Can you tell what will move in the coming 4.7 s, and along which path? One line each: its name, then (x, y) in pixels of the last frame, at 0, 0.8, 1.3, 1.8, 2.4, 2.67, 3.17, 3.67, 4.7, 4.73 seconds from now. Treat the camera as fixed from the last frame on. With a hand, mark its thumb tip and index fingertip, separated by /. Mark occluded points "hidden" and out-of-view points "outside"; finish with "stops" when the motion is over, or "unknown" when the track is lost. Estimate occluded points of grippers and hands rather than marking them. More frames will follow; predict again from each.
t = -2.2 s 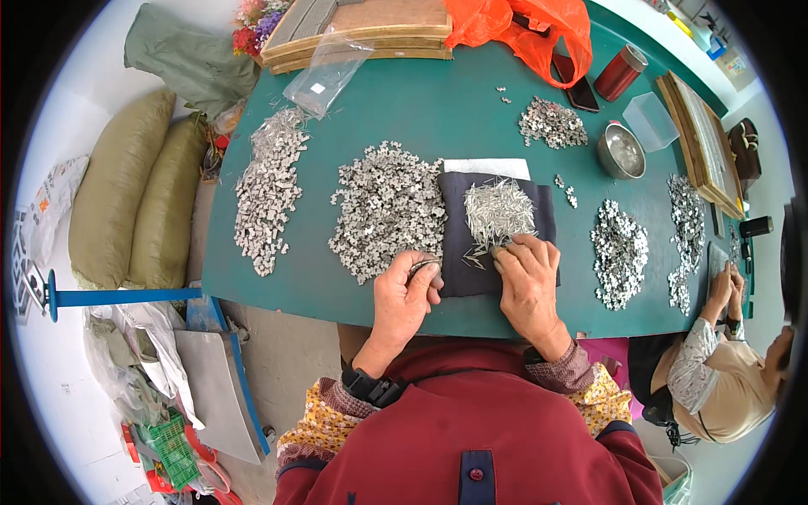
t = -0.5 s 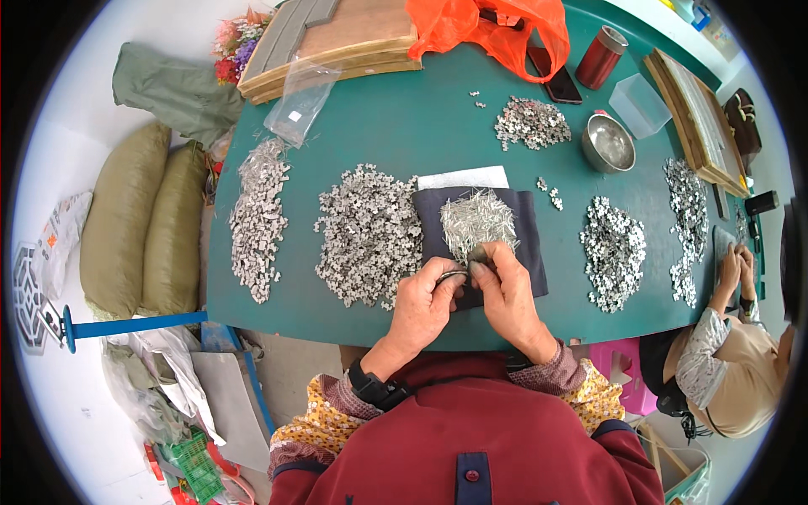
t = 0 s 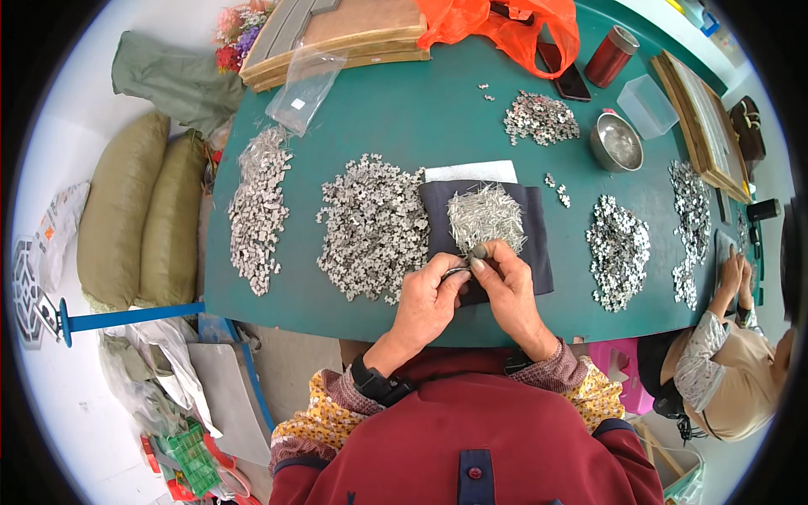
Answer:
metal link watch band: (454, 269) (453, 272) (444, 268) (434, 267) (435, 271) (449, 272) (455, 273) stops
left hand: (463, 272)/(466, 272) (462, 273)/(462, 273) (455, 271)/(456, 271) (442, 272)/(445, 272) (444, 274)/(447, 273) (457, 275)/(459, 273) (464, 279)/(462, 275) stops
right hand: (473, 263)/(473, 261) (475, 271)/(471, 260) (481, 294)/(463, 258) (489, 274)/(486, 268) (491, 264)/(490, 258) (489, 260)/(487, 250) (475, 267)/(475, 263) (472, 266)/(472, 263) (478, 268)/(466, 252) (477, 270)/(464, 253)

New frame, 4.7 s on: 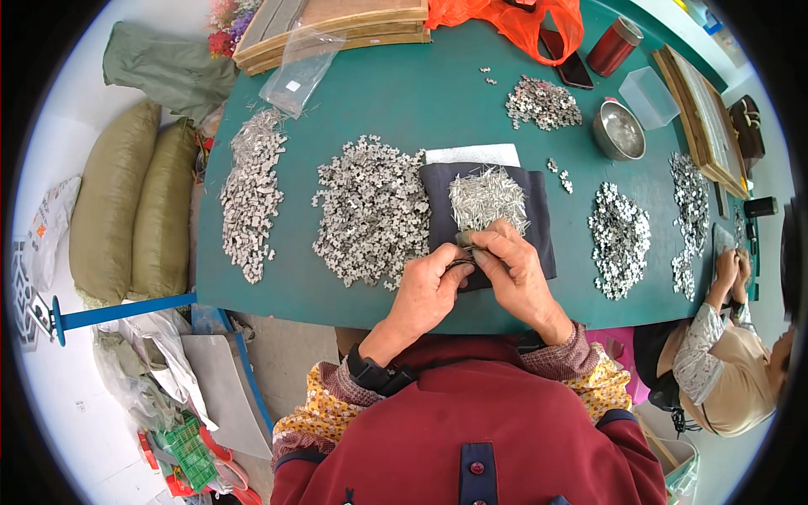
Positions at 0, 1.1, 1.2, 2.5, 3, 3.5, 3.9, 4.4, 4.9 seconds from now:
metal link watch band: (460, 261) (458, 263) (457, 262) (417, 257) (436, 259) (455, 260) stops
left hand: (466, 265)/(467, 261) (464, 267)/(468, 263) (464, 267)/(468, 264) (423, 261)/(427, 261) (446, 262)/(449, 265) (464, 264)/(466, 267) (468, 267)/(471, 268) (471, 268)/(470, 275) (465, 264)/(467, 270)
right hand: (480, 255)/(467, 237) (483, 268)/(464, 241) (485, 268)/(467, 241) (480, 259)/(481, 255) (493, 247)/(487, 232) (496, 243)/(490, 241) (485, 250)/(483, 248) (475, 256)/(475, 251) (474, 271)/(467, 254)

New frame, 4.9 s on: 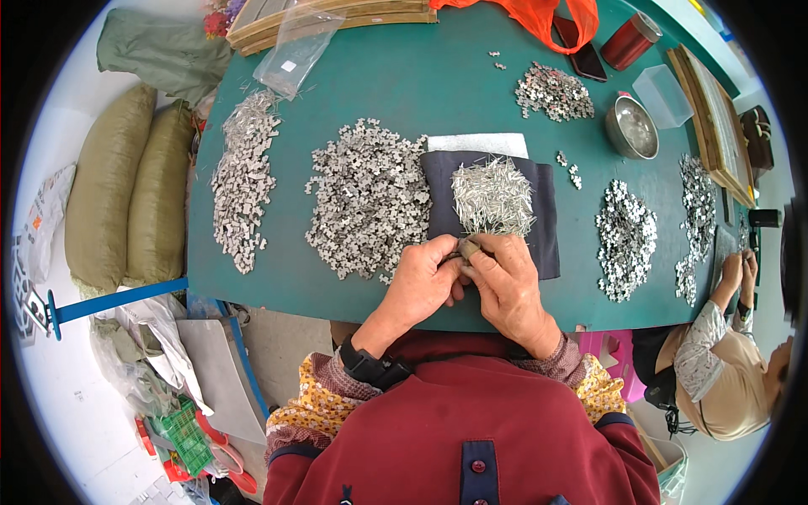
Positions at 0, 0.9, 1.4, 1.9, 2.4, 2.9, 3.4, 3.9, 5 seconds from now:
metal link watch band: (452, 255) (416, 256) (425, 259) (435, 262) (442, 265) (437, 265) (443, 262) (450, 250) (465, 257)
left hand: (465, 258)/(467, 264) (425, 259)/(430, 262) (434, 262)/(439, 265) (444, 265)/(449, 268) (452, 270)/(455, 273) (452, 271)/(454, 270) (458, 268)/(456, 229) (458, 269)/(461, 225) (458, 261)/(462, 254)
right hand: (474, 267)/(468, 249) (473, 239)/(463, 234) (473, 239)/(464, 232) (472, 255)/(448, 244) (461, 264)/(441, 242) (454, 270)/(430, 247) (473, 274)/(451, 253) (475, 274)/(451, 252) (479, 269)/(475, 239)

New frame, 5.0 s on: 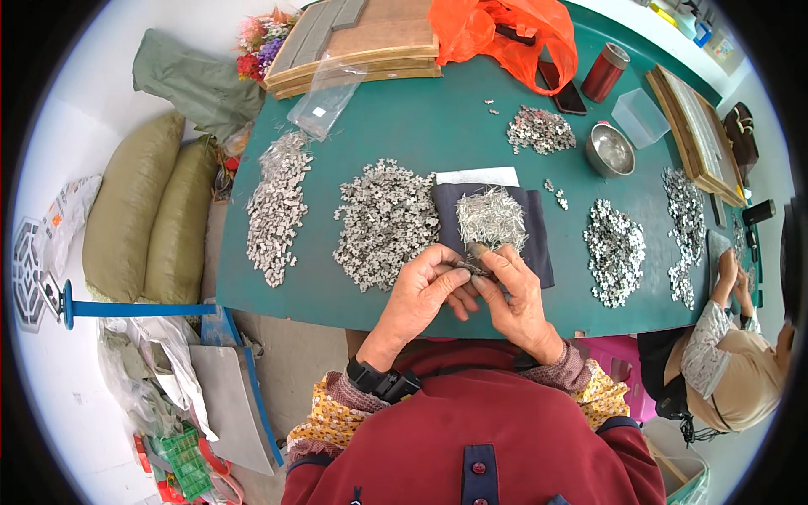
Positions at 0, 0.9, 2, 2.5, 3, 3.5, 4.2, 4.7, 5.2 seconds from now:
metal link watch band: (468, 266) (460, 272) (468, 268) (459, 271) (487, 261) (506, 262) (508, 263) (516, 265) (544, 257)
small metal link: hidden hidden hidden hidden hidden hidden (564, 287) (570, 271) (562, 261)
left hand: (463, 270)/(466, 265) (463, 276)/(465, 275) (472, 281)/(479, 264) (464, 274)/(472, 268) (496, 264)/(499, 266) (514, 268)/(517, 265) (516, 267)/(519, 266) (526, 270)/(528, 269) (556, 263)/(556, 265)
right hand: (481, 276)/(475, 249) (481, 280)/(478, 261) (488, 269)/(483, 256) (548, 242)/(548, 231) (591, 269)/(595, 252) (581, 284)/(585, 281) (573, 294)/(578, 289) (572, 277)/(574, 275) (564, 263)/(559, 262)

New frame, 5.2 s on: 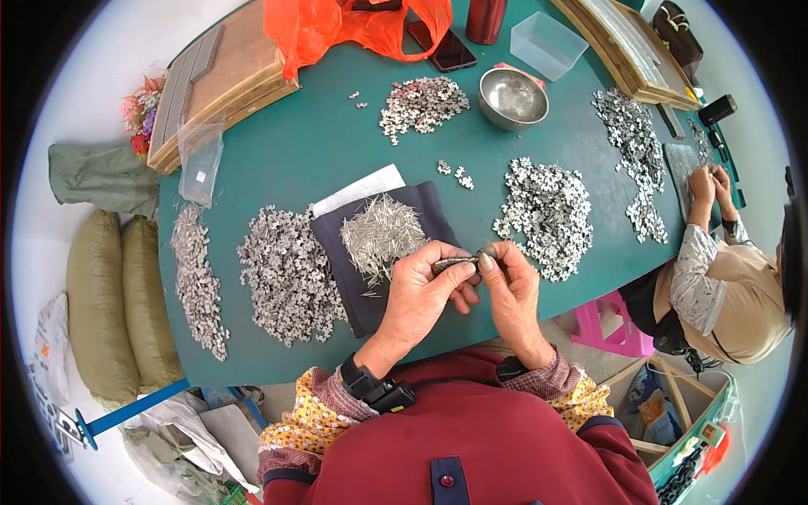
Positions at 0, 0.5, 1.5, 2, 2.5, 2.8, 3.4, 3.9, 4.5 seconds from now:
metal link watch band: (453, 261) (458, 265) (454, 270) (452, 272) (453, 276) (454, 280) (452, 275) (450, 274) (419, 272)
small metal link: hidden hidden hidden hidden (507, 289) (496, 281) (474, 274) hidden hidden
left hand: (469, 265)/(471, 265) (469, 270)/(473, 267) (467, 272)/(468, 274) (466, 275)/(467, 276) (470, 280)/(470, 278) (472, 282)/(472, 281) (467, 277)/(469, 277) (461, 279)/(467, 271) (432, 271)/(438, 268)
right hand: (482, 257)/(478, 257) (479, 271)/(485, 264) (535, 274)/(540, 268) (517, 288)/(523, 277) (518, 292)/(522, 285) (503, 290)/(512, 281) (479, 281)/(484, 277) (475, 281)/(475, 274) (477, 188)/(483, 185)

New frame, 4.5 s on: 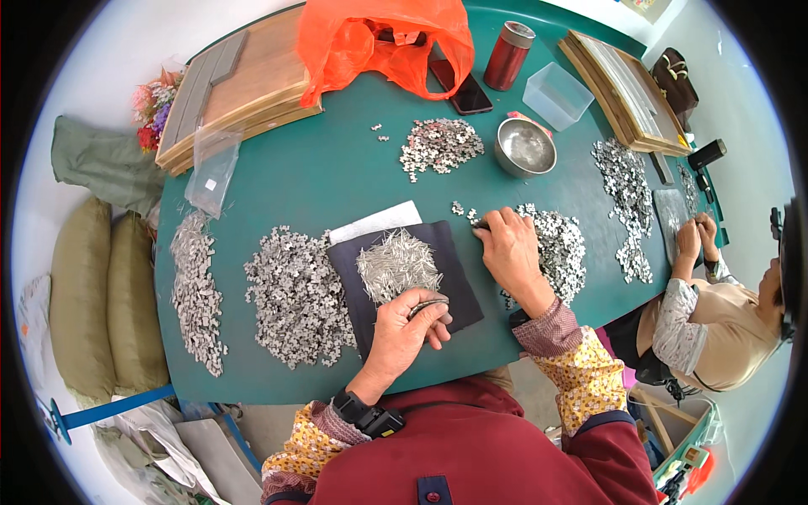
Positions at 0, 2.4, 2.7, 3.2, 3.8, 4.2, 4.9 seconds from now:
left hand: (441, 304)/(446, 302) (434, 304)/(436, 293) (434, 303)/(433, 288) (435, 304)/(437, 292) (441, 306)/(440, 293) (445, 312)/(445, 299) (438, 307)/(440, 300)
right hand: (484, 228)/(490, 226) (459, 312)/(458, 303) (453, 318)/(455, 310) (459, 310)/(462, 306) (461, 310)/(461, 305) (460, 314)/(461, 309) (450, 305)/(450, 304)

